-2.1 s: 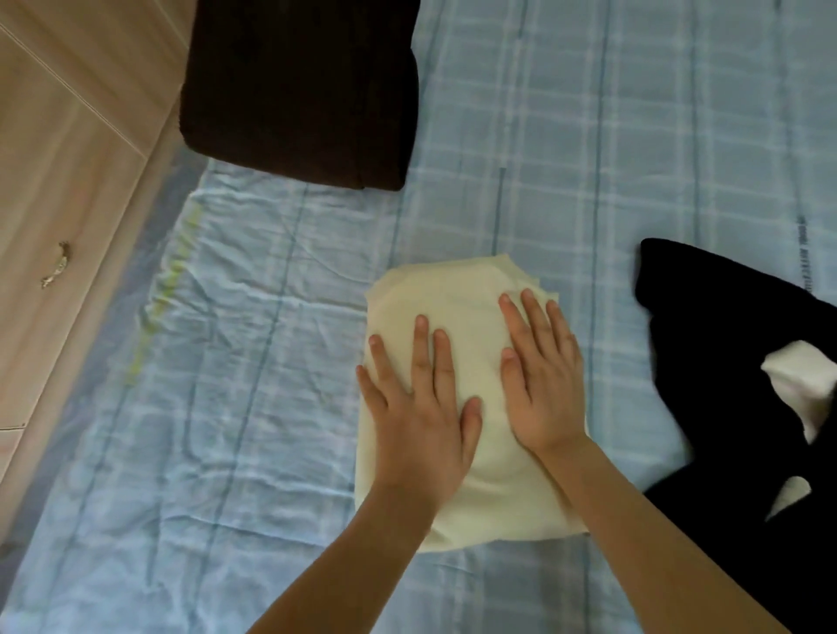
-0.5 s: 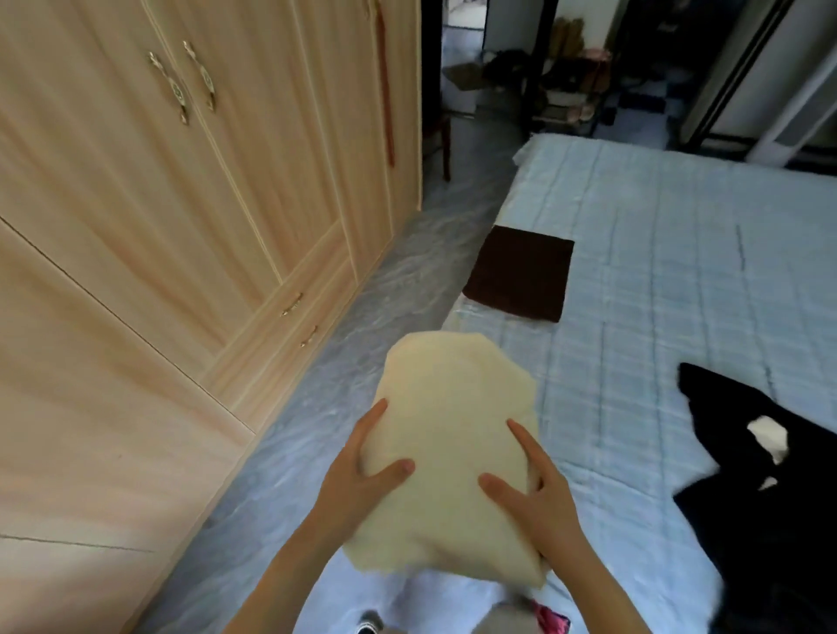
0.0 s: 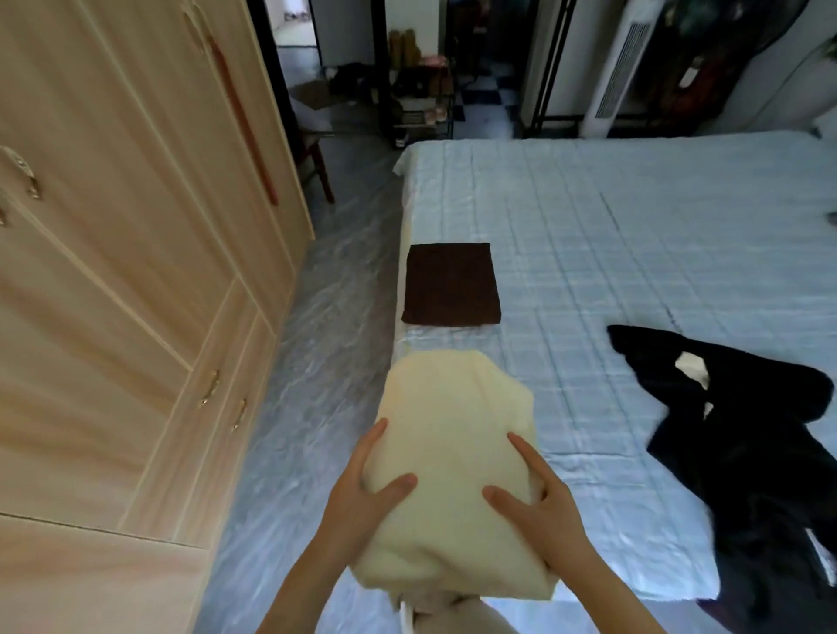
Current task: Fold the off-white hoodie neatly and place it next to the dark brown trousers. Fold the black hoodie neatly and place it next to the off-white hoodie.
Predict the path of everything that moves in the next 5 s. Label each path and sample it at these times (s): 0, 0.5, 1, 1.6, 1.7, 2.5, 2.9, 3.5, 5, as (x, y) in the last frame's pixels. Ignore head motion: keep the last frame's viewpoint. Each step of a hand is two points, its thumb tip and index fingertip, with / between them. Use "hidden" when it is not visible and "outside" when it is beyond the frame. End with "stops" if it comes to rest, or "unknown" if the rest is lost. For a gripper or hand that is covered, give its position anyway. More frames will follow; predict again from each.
folded off-white hoodie: (452, 473) (471, 378) (471, 353) (456, 350) (455, 347) (453, 358) stops
left hand: (417, 474)/(385, 415) (445, 358)/(433, 317) (450, 326)/(469, 305) (439, 332)/(461, 312) (438, 331)/(459, 311) (440, 351)/(459, 335) (458, 298)/(468, 296) (371, 517)/(420, 512) outside
right hand: (483, 489)/(509, 434) (494, 396)/(526, 367) (469, 369)/(511, 369) (442, 364)/(471, 368) (442, 361)/(471, 367) (453, 356)/(474, 348) (475, 327)/(489, 325) (375, 581)/(421, 589) outside

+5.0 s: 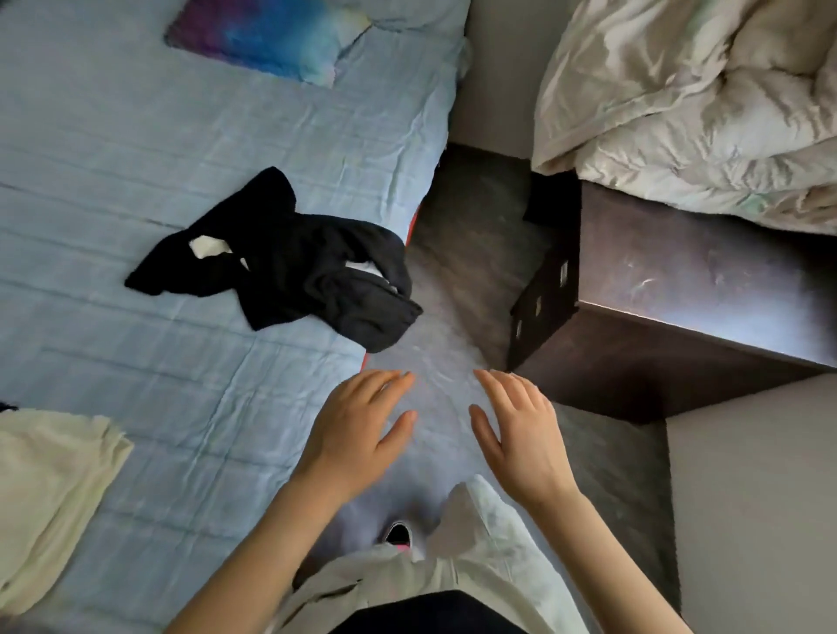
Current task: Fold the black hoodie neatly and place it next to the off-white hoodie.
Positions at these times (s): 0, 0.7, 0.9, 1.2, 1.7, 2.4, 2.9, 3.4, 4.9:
black hoodie with white print: (288, 261) (288, 261) (288, 261) (288, 261) (288, 261) (288, 261) (273, 258) (251, 209) (229, 276)
left hand: (409, 410)/(407, 382) (398, 230)/(378, 226) (382, 231)/(363, 233) (333, 193)/(318, 194) (258, 187)/(237, 193) (217, 255)/(194, 267) (212, 253)/(172, 257) (183, 207)/(131, 191) (222, 280)/(197, 282)
right hand: (475, 407)/(479, 378) (440, 197)/(427, 190) (416, 198)/(404, 194) (370, 164)/(360, 161) (286, 161)/(272, 160) (259, 214)/(243, 213) (263, 212)/(248, 203) (212, 154)/(185, 148) (236, 270)/(217, 264)

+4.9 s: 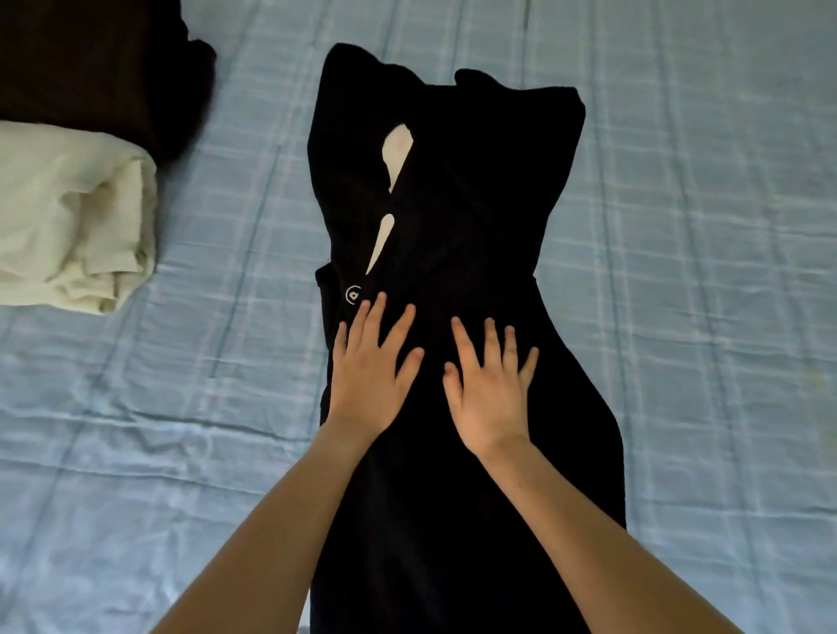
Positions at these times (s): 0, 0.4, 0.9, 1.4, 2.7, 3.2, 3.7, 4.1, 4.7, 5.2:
black hoodie with white print: (451, 340) (455, 365) (370, 367) (377, 363) (347, 326) (325, 317) (470, 368) (508, 382) (470, 373) (456, 358)
left hand: (416, 348)/(405, 305) (365, 405)/(344, 355) (170, 420)/(153, 370) (308, 405)/(303, 359) (385, 415)/(391, 356) (380, 427)/(417, 371) (668, 499)/(697, 432) (607, 279)/(573, 218) (256, 292)/(260, 286) (301, 211)/(267, 214)
right hand: (449, 363)/(458, 321) (496, 397)/(510, 349) (322, 418)/(333, 349) (312, 442)/(338, 371) (426, 364)/(449, 310) (521, 356)/(507, 323) (791, 383)/(772, 347) (648, 297)/(660, 250) (391, 301)/(374, 250) (445, 178)/(464, 141)

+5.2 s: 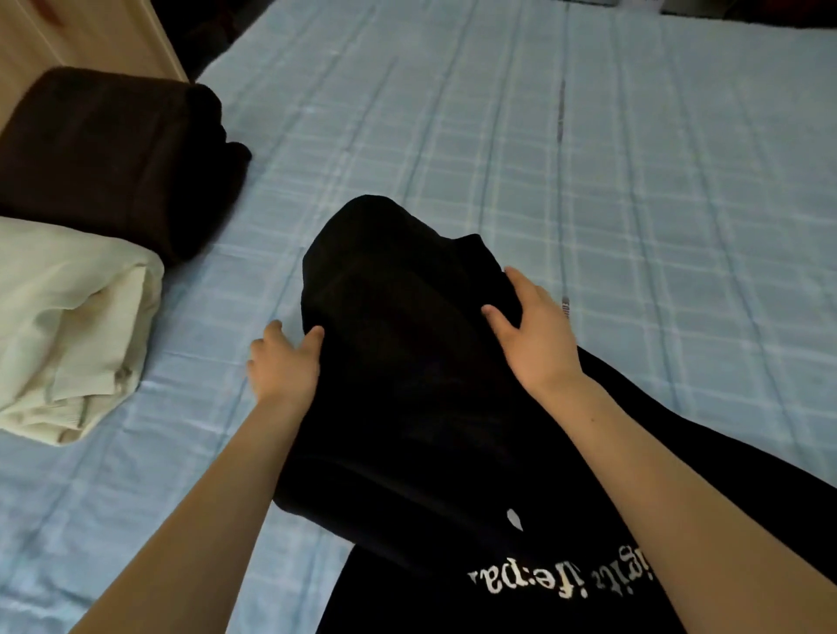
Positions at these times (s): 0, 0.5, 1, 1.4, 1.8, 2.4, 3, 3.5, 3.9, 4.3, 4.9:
black hoodie with white print: (477, 477) (519, 410) (539, 441) (524, 430) (497, 448) (497, 448) (500, 452) (523, 447) (533, 434) (531, 444) (508, 442)
left hand: (318, 327)/(280, 325) (354, 239)/(340, 209) (461, 274)/(446, 236) (394, 236)/(389, 214) (521, 339)/(513, 300) (548, 549)/(524, 479) outside outside outside outside outside
right hand: (485, 303)/(507, 263) (682, 190)/(676, 184) (636, 297)/(644, 258) (679, 270)/(685, 238) (595, 352)/(594, 314) (644, 566)/(641, 507) outside outside outside outside outside

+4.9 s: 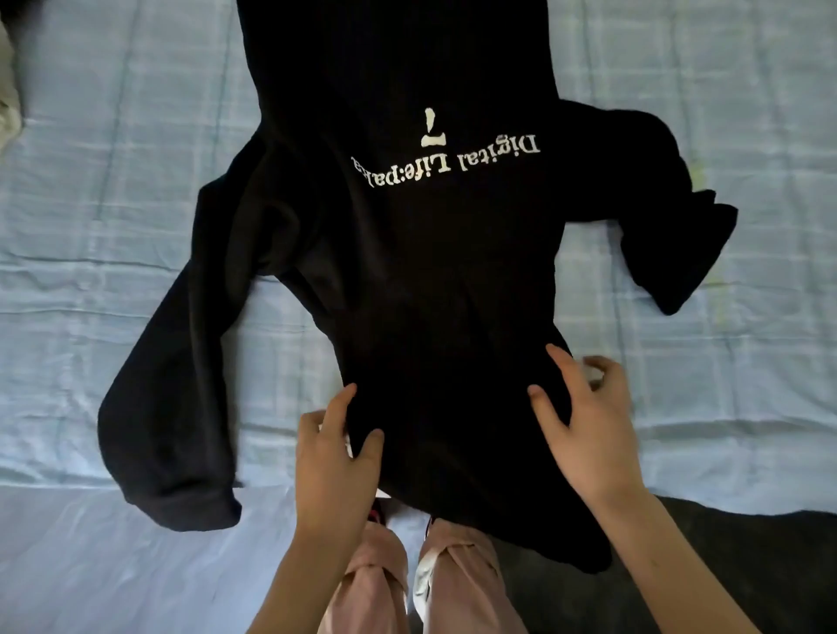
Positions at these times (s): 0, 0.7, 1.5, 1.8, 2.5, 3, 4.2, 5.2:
black hoodie with white print: (418, 209) (458, 207) (374, 177) (332, 165) (244, 223) (146, 253) (387, 130) (388, 167)
left hand: (373, 425)/(350, 376) (117, 283)/(110, 313) outside outside outside outside (499, 84)/(486, 12) (356, 187)/(349, 157)
right hand: (540, 386)/(556, 344) (188, 304)/(203, 236) (22, 339)/(42, 297) outside outside outside (501, 62)/(502, 14) (464, 149)/(467, 115)

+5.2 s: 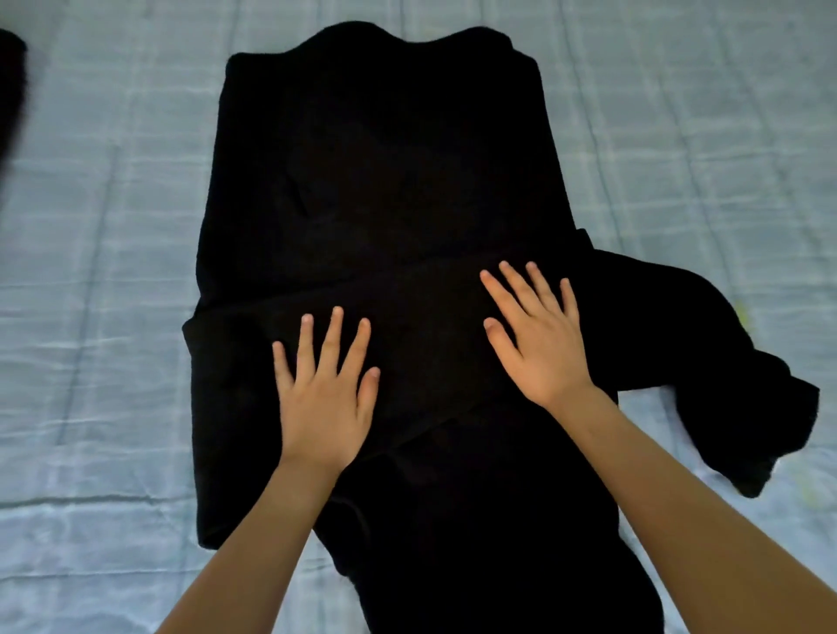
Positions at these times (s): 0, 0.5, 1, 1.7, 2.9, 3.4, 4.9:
black hoodie with white print: (405, 327) (405, 327) (500, 325) (648, 323) (614, 307) (708, 315) (732, 288)
left hand: (372, 370)/(359, 328) (371, 374)/(356, 329) (617, 368)/(613, 315) (778, 370)/(816, 313) outside (831, 336)/(820, 300) outside
right hand: (492, 318)/(490, 274) (489, 325)/(488, 281) (757, 407)/(790, 366) outside outside outside outside

